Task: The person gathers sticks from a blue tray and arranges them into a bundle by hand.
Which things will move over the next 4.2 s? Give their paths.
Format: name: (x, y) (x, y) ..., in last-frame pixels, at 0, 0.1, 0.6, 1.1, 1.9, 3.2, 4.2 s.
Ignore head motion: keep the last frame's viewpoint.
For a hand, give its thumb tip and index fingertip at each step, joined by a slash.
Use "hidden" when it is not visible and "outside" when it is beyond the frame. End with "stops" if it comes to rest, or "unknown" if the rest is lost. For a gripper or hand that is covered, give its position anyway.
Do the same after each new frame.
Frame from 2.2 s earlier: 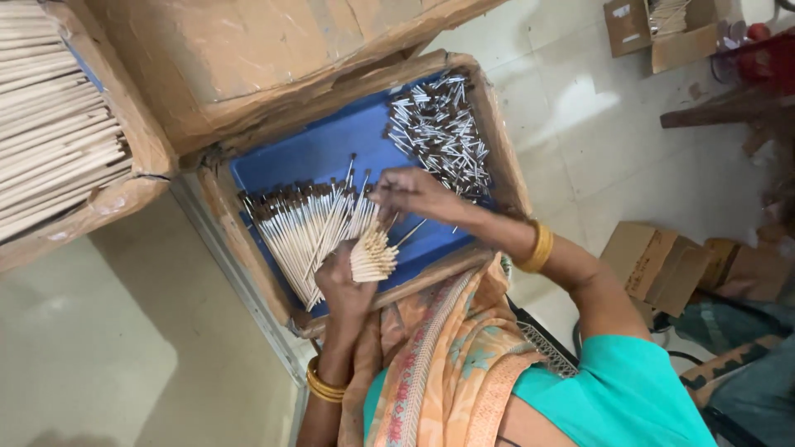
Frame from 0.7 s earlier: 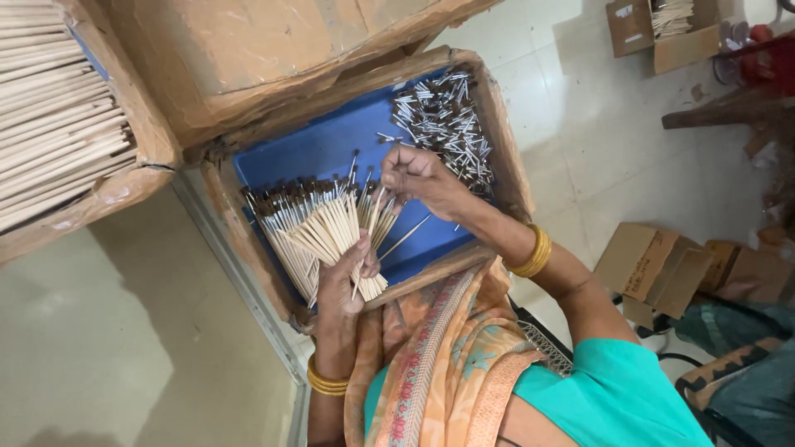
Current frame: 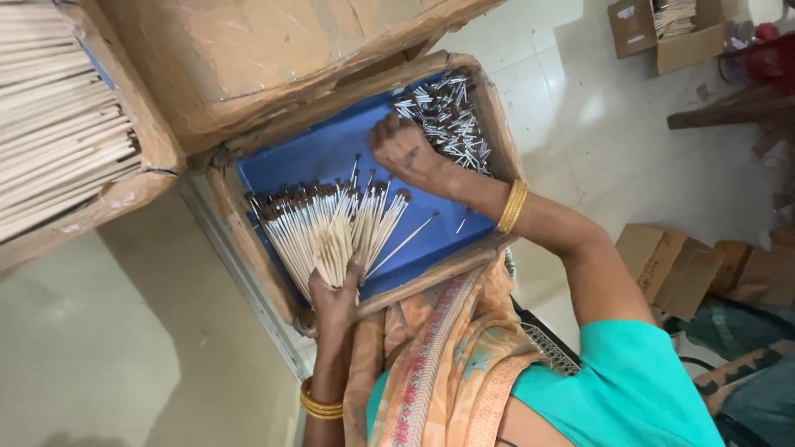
bundle of wooden sticks: (332, 255) (326, 256) (337, 249) (338, 251) (344, 255) (360, 261) (352, 251)
left hand: (357, 262)/(350, 255) (353, 259)/(347, 251) (362, 248)/(361, 236) (372, 251)/(369, 242) (360, 258)/(350, 244) (363, 271)/(356, 251) (375, 255)/(370, 242)
right hand: (387, 150)/(384, 135) (383, 145)/(382, 134) (385, 182)/(382, 187) (384, 198)/(387, 202) (386, 170)/(384, 151) (388, 194)/(397, 195) (388, 198)/(389, 201)

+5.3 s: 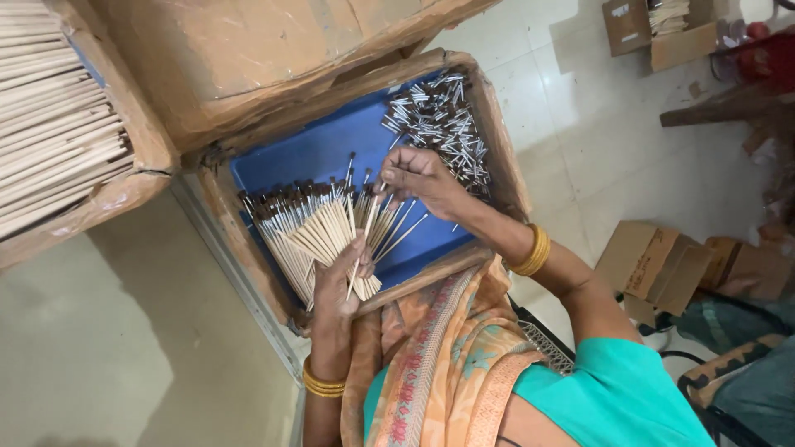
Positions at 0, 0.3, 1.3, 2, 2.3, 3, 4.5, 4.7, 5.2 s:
bundle of wooden sticks: (334, 246) (340, 245) (337, 246) (346, 257) (321, 253) (333, 249) (333, 244) (335, 246) (322, 245)
left hand: (359, 244)/(363, 235) (370, 250)/(367, 239) (363, 246)/(366, 237) (360, 258)/(353, 248) (346, 253)/(343, 248) (366, 249)/(361, 242) (358, 240)/(359, 229) (359, 244)/(362, 235) (355, 238)/(354, 229)
right hand: (388, 172)/(384, 178) (386, 191)/(388, 195) (392, 174)/(391, 182) (391, 172)/(379, 161) (392, 145)/(381, 136) (384, 183)/(383, 188) (382, 169)/(381, 169) (387, 174)/(388, 176) (383, 218)/(382, 219)

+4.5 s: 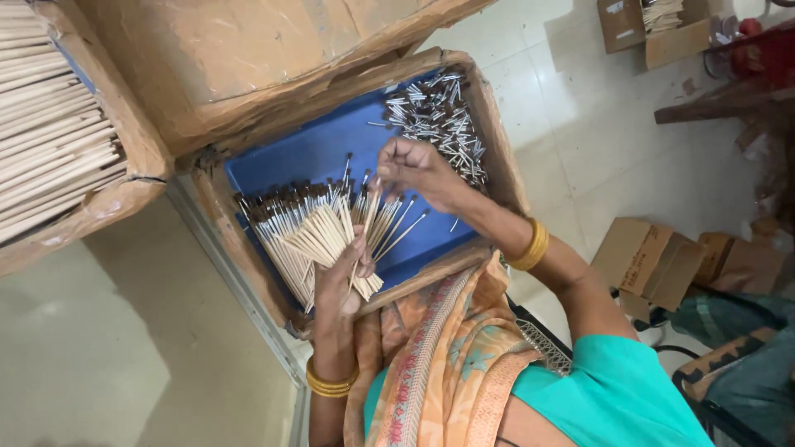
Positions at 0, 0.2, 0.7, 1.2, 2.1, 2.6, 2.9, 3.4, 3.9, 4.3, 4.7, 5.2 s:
bundle of wooden sticks: (333, 246) (335, 248) (322, 247) (334, 249) (315, 262) (326, 250) (331, 251) (320, 262) (308, 247) (320, 254) (350, 261) (308, 257)
left hand: (358, 241)/(359, 230) (359, 245)/(362, 236) (355, 240)/(354, 230) (365, 247)/(365, 236) (337, 259)/(336, 253) (355, 250)/(354, 241) (361, 254)/(360, 243) (337, 267)/(329, 253) (335, 247)/(328, 243) (352, 252)/(350, 242) (352, 262)/(341, 245) (335, 255)/(329, 245)
right hand: (382, 169)/(381, 169) (388, 174)/(388, 177) (383, 219)/(382, 220) (396, 178)/(392, 184) (374, 137)/(371, 124) (377, 180)/(374, 185) (383, 191)/(383, 195) (399, 127)/(390, 109) (379, 150)/(378, 146) (381, 184)/(381, 186) (357, 187)/(366, 189) (353, 159)/(356, 153)

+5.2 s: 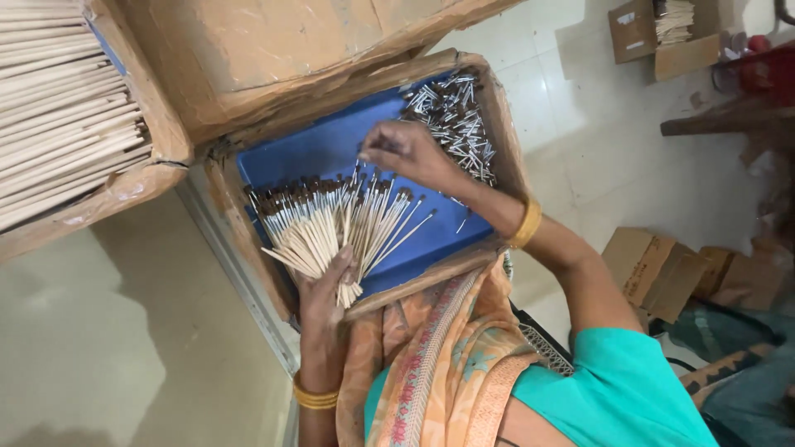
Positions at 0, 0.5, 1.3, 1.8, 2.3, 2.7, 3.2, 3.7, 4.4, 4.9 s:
bundle of wooden sticks: (318, 252) (330, 252) (358, 259) (314, 251) (330, 250) (363, 259) (319, 251) (340, 244) (336, 253) (326, 243)
left hand: (345, 251)/(339, 241) (359, 250)/(356, 240) (369, 261)/(359, 246) (337, 252)/(338, 246) (358, 251)/(357, 239) (368, 266)/(357, 249) (344, 247)/(338, 236) (364, 243)/(366, 231) (351, 264)/(341, 246) (355, 245)/(349, 238)
right hand: (367, 156)/(370, 151) (383, 185)/(384, 190) (387, 181)/(376, 176) (374, 166)/(369, 155) (384, 188)/(382, 192) (383, 190)/(382, 195) (393, 129)/(393, 122) (395, 172)/(392, 177) (407, 137)/(397, 123) (390, 149)/(392, 146)

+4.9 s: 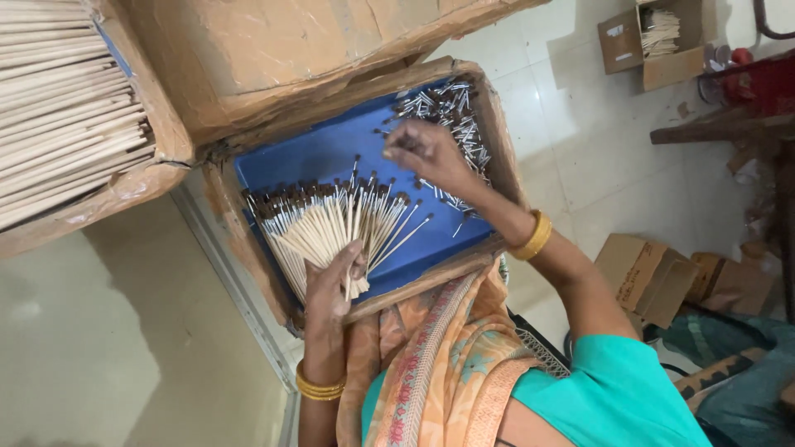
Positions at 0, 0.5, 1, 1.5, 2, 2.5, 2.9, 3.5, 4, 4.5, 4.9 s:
bundle of wooden sticks: (325, 245) (337, 244) (332, 258) (337, 244) (351, 252) (314, 256) (327, 249) (355, 257) (315, 253) (331, 251) (354, 260)
left hand: (354, 246)/(348, 240) (373, 245)/(370, 238) (351, 258)/(342, 244) (363, 241)/(363, 229) (367, 249)/(365, 243) (337, 257)/(341, 253) (359, 250)/(359, 235) (357, 265)/(353, 250) (337, 254)/(324, 239) (362, 250)/(364, 236) (361, 267)/(355, 249)
right hand: (390, 152)/(391, 149) (385, 191)/(389, 192) (392, 145)/(387, 134) (388, 168)/(387, 167) (384, 197)/(388, 197) (386, 137)/(386, 126) (382, 184)/(380, 188) (398, 194)/(391, 191) (390, 145)/(386, 134) (387, 192)/(389, 194) (396, 186)/(392, 177)

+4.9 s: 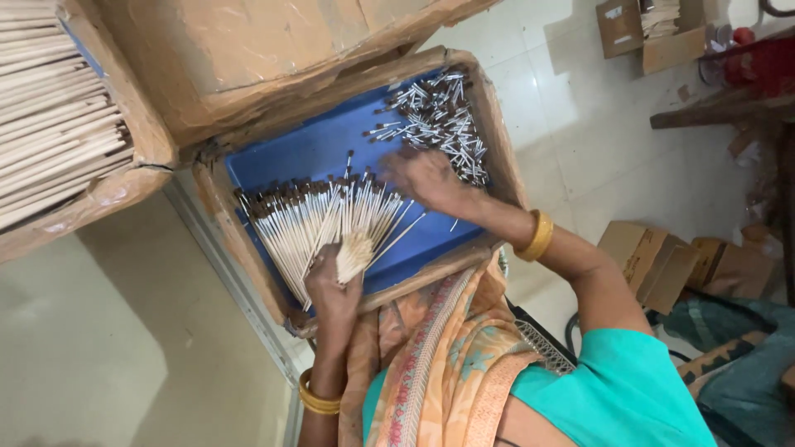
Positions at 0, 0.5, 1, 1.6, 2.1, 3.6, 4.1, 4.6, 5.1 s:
bundle of wooden sticks: (353, 257) (314, 252) (325, 248) (332, 243) (338, 246) (321, 249) (329, 246) stops
left hand: (359, 264)/(353, 246) (335, 253)/(336, 245) (347, 248)/(348, 239) (361, 241)/(360, 229) (365, 246)/(369, 237) (347, 250)/(347, 243) (362, 247)/(361, 234) (361, 250)/(363, 240) (363, 251)/(366, 242)
right hand: (394, 181)/(389, 172) (399, 142)/(382, 128) (402, 152)/(389, 144) (389, 170)/(389, 171) (396, 178)/(393, 182) (388, 169)/(393, 162) (389, 181)/(388, 184) (393, 188)/(393, 191) (388, 200)/(387, 201)

